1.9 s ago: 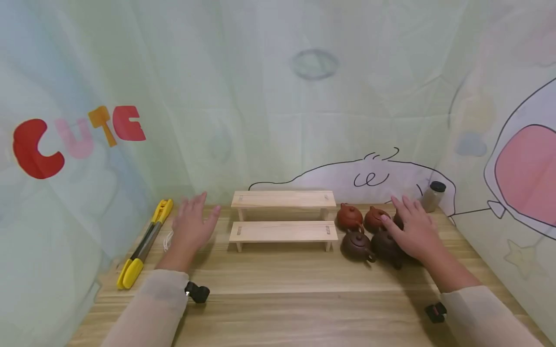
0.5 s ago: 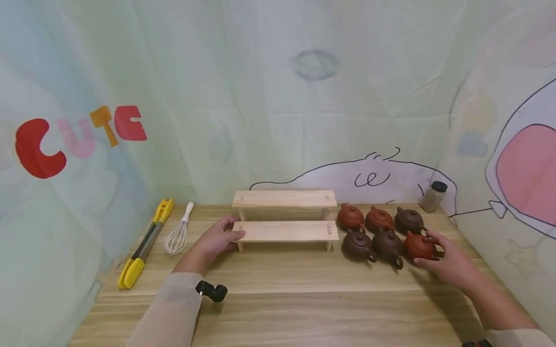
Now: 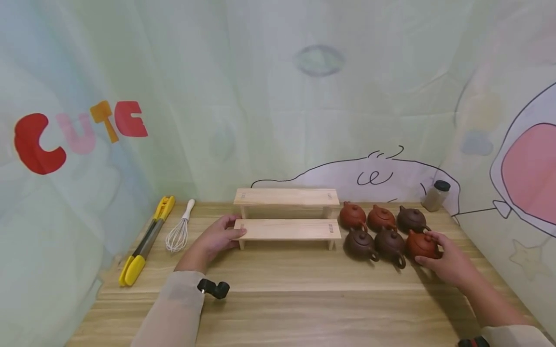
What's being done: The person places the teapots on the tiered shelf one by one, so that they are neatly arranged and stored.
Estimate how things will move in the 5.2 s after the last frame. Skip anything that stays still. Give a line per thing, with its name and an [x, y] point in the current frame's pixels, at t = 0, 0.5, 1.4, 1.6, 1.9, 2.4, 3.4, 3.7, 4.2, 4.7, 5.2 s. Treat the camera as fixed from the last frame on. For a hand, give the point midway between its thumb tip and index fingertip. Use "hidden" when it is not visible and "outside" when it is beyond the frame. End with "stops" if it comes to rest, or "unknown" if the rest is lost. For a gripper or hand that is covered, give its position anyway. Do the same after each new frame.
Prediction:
red clay teapot: [421, 246] [416, 226] [320, 214] [302, 205] [277, 197] [258, 189] stops
right hand: [408, 242] [400, 224] [307, 212] [289, 204] [263, 196] [245, 187] [281, 202] [304, 213] [346, 219] [377, 220] [376, 234]

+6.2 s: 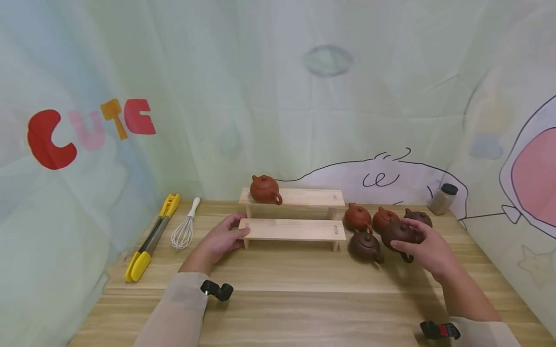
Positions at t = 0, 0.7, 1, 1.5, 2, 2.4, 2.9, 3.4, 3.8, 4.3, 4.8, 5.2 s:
dark brown clay teapot: [398, 235] [336, 214] [312, 202] [297, 189] stops
right hand: [382, 230] [326, 209] [301, 197] [286, 183] [285, 182] [291, 186] [313, 203] [353, 214] [357, 224] [353, 237] [353, 241] [352, 236]

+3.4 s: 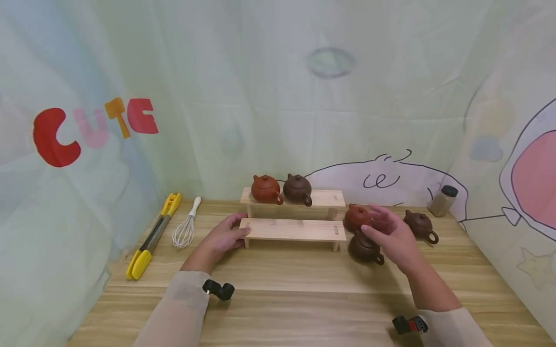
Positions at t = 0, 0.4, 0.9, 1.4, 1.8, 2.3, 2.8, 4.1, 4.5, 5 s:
dark brown clay teapot: [364, 248] [364, 248] [363, 246] [364, 246] [365, 240] [354, 214] [332, 191] stops
right hand: [354, 214] [357, 225] [353, 238] [353, 242] [353, 236] [342, 207] [322, 186] [358, 208] [400, 226] [415, 222]

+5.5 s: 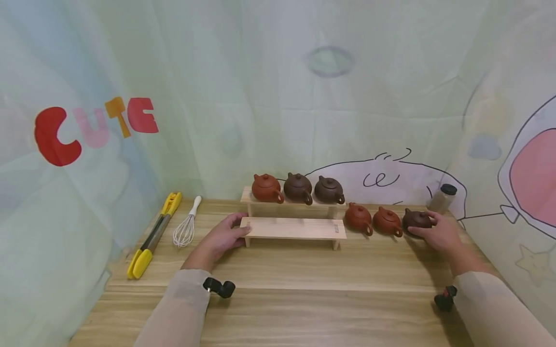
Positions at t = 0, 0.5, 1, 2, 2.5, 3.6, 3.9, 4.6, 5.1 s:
dark brown clay teapot: [417, 224] [419, 224] [425, 223] [332, 236] [286, 227] [268, 221] stops
right hand: [406, 218] [408, 219] [412, 220] [320, 234] [275, 225] [261, 217] [281, 224] [357, 226] [382, 218]

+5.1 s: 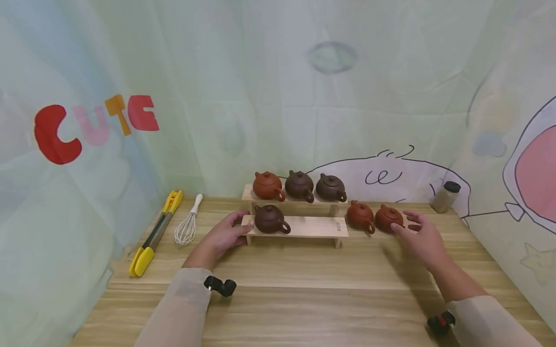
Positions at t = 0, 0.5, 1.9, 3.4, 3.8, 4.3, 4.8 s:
red clay teapot: [388, 219] [388, 219] [392, 223] [306, 221] stops
right hand: [384, 217] [380, 214] [379, 219] [294, 219] [290, 218] [297, 218] [338, 221]

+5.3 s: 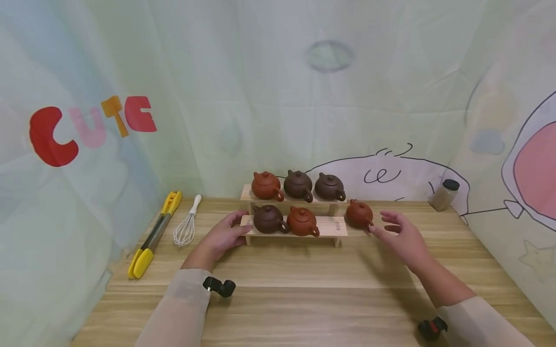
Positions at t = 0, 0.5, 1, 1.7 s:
right hand: [361, 218] [355, 213] [347, 207] [348, 210]

